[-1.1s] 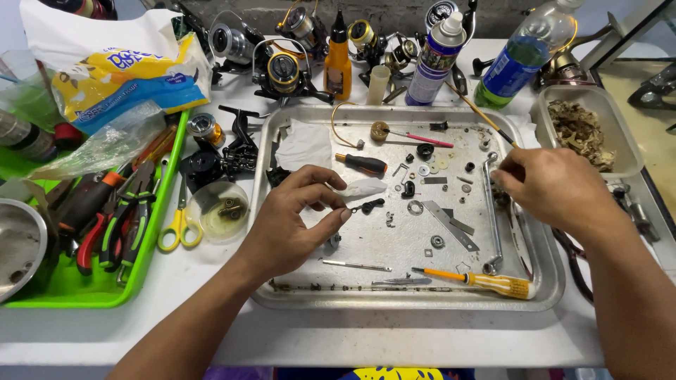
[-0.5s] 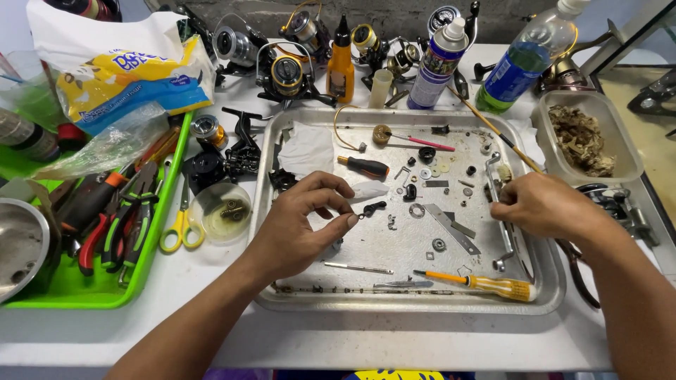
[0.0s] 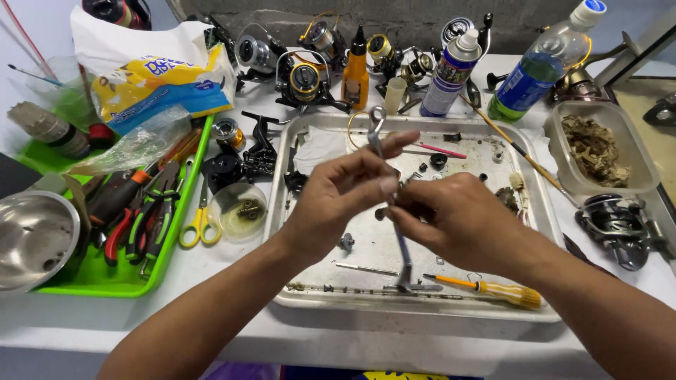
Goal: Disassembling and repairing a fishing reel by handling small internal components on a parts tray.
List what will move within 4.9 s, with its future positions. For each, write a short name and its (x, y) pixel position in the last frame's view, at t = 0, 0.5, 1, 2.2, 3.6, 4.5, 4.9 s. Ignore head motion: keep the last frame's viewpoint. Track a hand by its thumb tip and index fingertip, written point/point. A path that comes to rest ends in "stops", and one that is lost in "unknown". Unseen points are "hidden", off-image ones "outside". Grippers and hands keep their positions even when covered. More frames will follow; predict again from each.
silver offset ring wrench: (392, 201) (139, 139) hidden (168, 187) stops
small gray reel gear: (345, 243) (345, 243) (345, 243) (345, 243) (345, 243) (348, 236) (363, 232)
tiny metal reel clip: (284, 151) (180, 69) hidden (396, 212) (429, 226) (429, 234) (429, 234)
left hand: (393, 187)/(393, 188) (175, 74)/(168, 87) (188, 143)/(182, 149) (389, 215)/(385, 214) (351, 200)/(352, 196) (347, 243)/(347, 230) (359, 233)/(356, 217)
right hand: (393, 215)/(404, 220) (398, 207)/(401, 190) (443, 197)/(446, 195) (415, 217)/(403, 204) (442, 220)/(441, 223) (431, 221)/(433, 217) (430, 217)/(431, 215)

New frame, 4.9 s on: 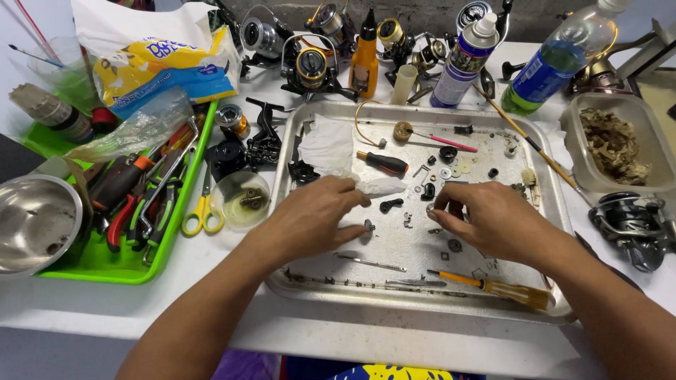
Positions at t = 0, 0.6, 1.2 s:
small gray reel gear: (368, 226) (357, 217) (357, 217)
left hand: (363, 227)/(360, 210) (244, 175)/(248, 176) (232, 178)/(247, 179)

